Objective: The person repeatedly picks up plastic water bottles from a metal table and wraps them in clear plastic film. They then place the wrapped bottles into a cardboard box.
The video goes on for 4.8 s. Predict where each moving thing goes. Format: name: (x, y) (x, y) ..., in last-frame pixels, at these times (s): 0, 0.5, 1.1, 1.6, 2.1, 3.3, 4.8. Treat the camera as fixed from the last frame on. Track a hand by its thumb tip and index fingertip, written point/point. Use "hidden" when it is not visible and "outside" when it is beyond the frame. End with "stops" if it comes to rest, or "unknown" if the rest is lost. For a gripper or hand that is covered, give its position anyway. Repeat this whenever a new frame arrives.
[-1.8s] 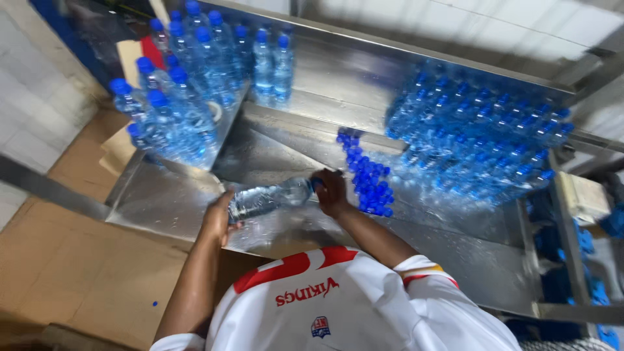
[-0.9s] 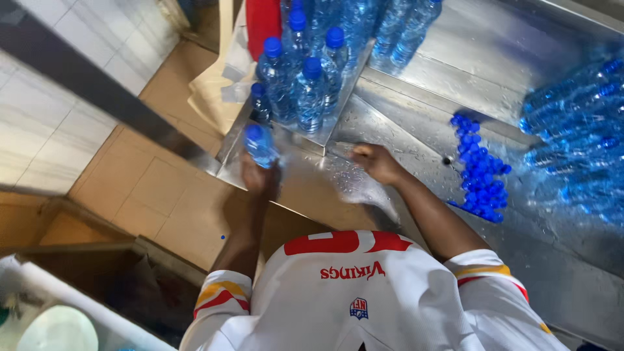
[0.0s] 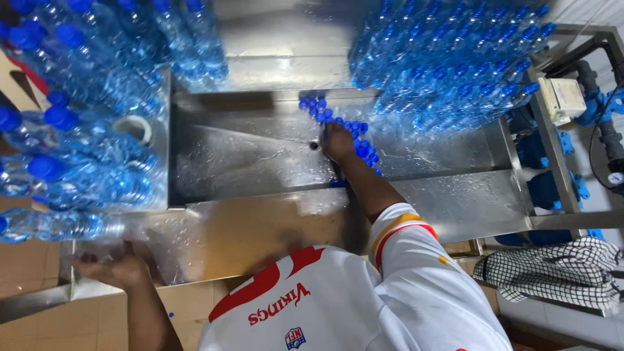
clear water bottle with blue cap: hidden (368, 55) (296, 178) (295, 179) (287, 210) (56, 250) (42, 262)
left hand: (111, 230)/(53, 250) (174, 239)/(152, 245) (240, 193)/(248, 193) (257, 194)/(258, 190) (250, 208)/(253, 211) (82, 219)/(12, 265) (200, 213)/(203, 210)
right hand: (324, 137)/(325, 126) (366, 16)/outside (333, 136)/(326, 137) (330, 152)/(325, 143) (318, 191)/(313, 173) (295, 179)/(298, 181) (363, 108)/(370, 105)

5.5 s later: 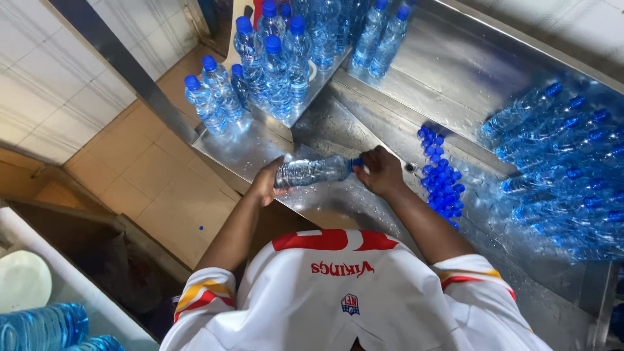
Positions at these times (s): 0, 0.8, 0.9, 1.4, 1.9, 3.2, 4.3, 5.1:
clear water bottle with blue cap: (316, 172) (265, 155) (251, 144) (204, 133) (199, 129) stops
clear water bottle with blue cap: hidden hidden hidden hidden hidden (548, 180) (319, 163) (290, 145)
left hand: (285, 152)/(293, 164) (251, 174)/(244, 152) (243, 168)/(233, 145) (226, 141)/(193, 120) unknown
right hand: (350, 170)/(359, 164) (295, 138)/(302, 163) (285, 126)/(294, 149) (298, 137)/(304, 140) (458, 202)/(462, 201) (584, 153)/(610, 155) (356, 142)/(346, 136) (333, 144)/(328, 138)

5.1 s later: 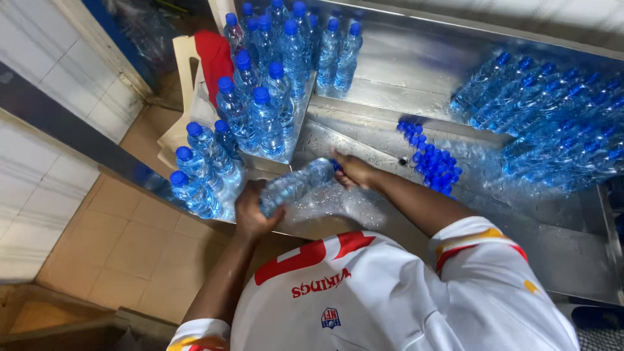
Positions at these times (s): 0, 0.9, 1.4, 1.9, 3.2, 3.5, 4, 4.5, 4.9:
clear water bottle with blue cap: (298, 184) (286, 177) (279, 196) (234, 173) hidden (226, 166) stops
clear water bottle with blue cap: hidden hidden hidden hidden (521, 103) (494, 109) (375, 178) (330, 197) (329, 173)
left hand: (283, 202)/(269, 183) (253, 183)/(254, 183) (278, 222)/(259, 195) (255, 179)/(219, 173) (327, 188)/(321, 183) (329, 195)/(322, 199) (332, 173)/(333, 182) (291, 192)/(297, 201) (290, 172)/(293, 178)
right hand: (335, 169)/(326, 164) (324, 153)/(327, 159) (311, 168)/(320, 187) (252, 177)/(249, 162) (512, 77)/(528, 69) (500, 83)/(501, 84) (408, 148)/(399, 146) (370, 171)/(344, 167) (367, 144)/(353, 137)

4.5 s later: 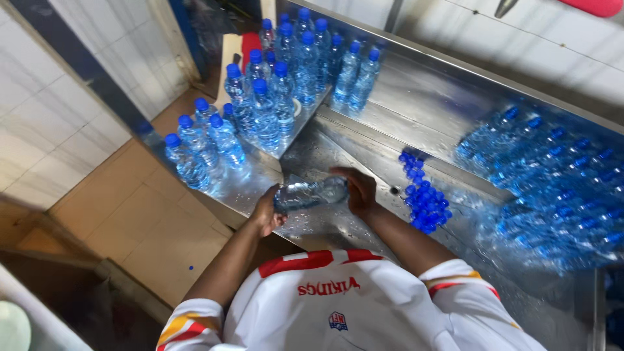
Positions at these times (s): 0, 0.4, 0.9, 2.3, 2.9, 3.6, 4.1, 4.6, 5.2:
clear water bottle with blue cap: (312, 193) (317, 171) (343, 156) (248, 171) (245, 156) stops
clear water bottle with blue cap: hidden hidden hidden hidden hidden (497, 137) (503, 142) (483, 140) (339, 199)
left hand: (282, 182)/(287, 193) (285, 163)/(287, 170) (308, 151)/(306, 151) (263, 175)/(238, 161) (240, 163)/(229, 159) (371, 191)/(376, 163) (353, 213)/(338, 182) (315, 216)/(300, 188) (305, 186)/(305, 190)
right hand: (353, 177)/(332, 169) (360, 154)/(350, 145) (394, 161)/(391, 142) (233, 164)/(246, 146) (488, 193)/(546, 186) (427, 223)/(420, 216) (505, 114)/(520, 108) (500, 112)/(497, 101) (369, 163)/(362, 168)

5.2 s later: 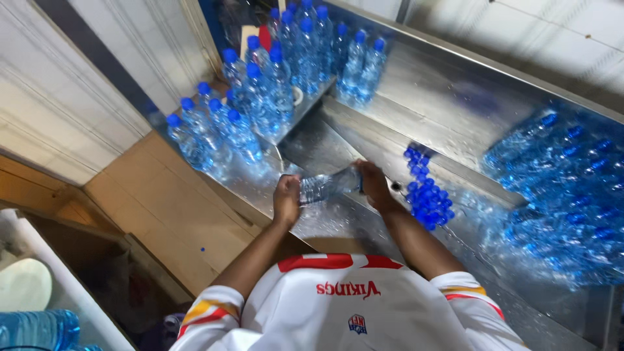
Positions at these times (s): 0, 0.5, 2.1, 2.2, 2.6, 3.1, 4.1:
clear water bottle with blue cap: (328, 185) (268, 182) (204, 139) stops
clear water bottle with blue cap: hidden hidden hidden hidden hidden (526, 224) (322, 187)
left hand: (298, 172)/(300, 176) (244, 170)/(251, 179) (207, 159)/(217, 157) (248, 163)/(241, 177) (355, 183)/(343, 195) (371, 194)/(363, 204) (290, 188)/(295, 181)
right hand: (364, 153)/(356, 158) (294, 152)/(302, 148) (305, 182)/(309, 183) (361, 194)/(363, 192) (414, 224)/(438, 219) (563, 202)/(592, 198) (364, 174)/(354, 164)

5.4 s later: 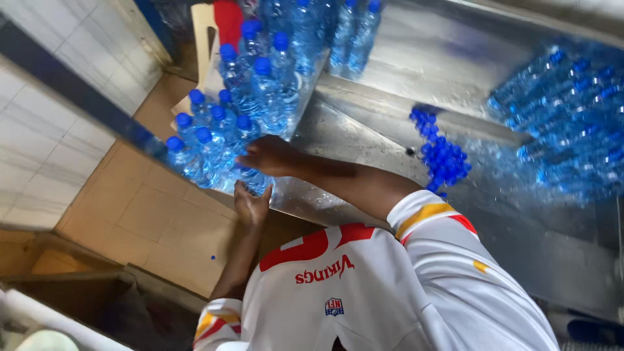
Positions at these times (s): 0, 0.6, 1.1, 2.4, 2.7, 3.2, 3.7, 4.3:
clear water bottle with blue cap: (253, 176) (238, 157) (238, 157) (238, 157) (238, 157) (238, 157) (238, 157) hidden
clear water bottle with blue cap: hidden hidden hidden (392, 178) (356, 164) (302, 185) (281, 200) (234, 178)
left hand: (274, 183)/(241, 174) (261, 170)/(238, 179) (349, 171)/(333, 159) (365, 174)/(362, 180) (320, 162)/(317, 167) (261, 186)/(267, 188) (281, 230)/(264, 211) (241, 182)/(209, 176)
right hand: (234, 164)/(258, 170) (457, 187)/(460, 182) (500, 153)/(499, 149) (426, 143)/(414, 159) (401, 149)/(390, 133) (336, 145)/(333, 160) (296, 168)/(315, 192) (345, 187)/(350, 187)

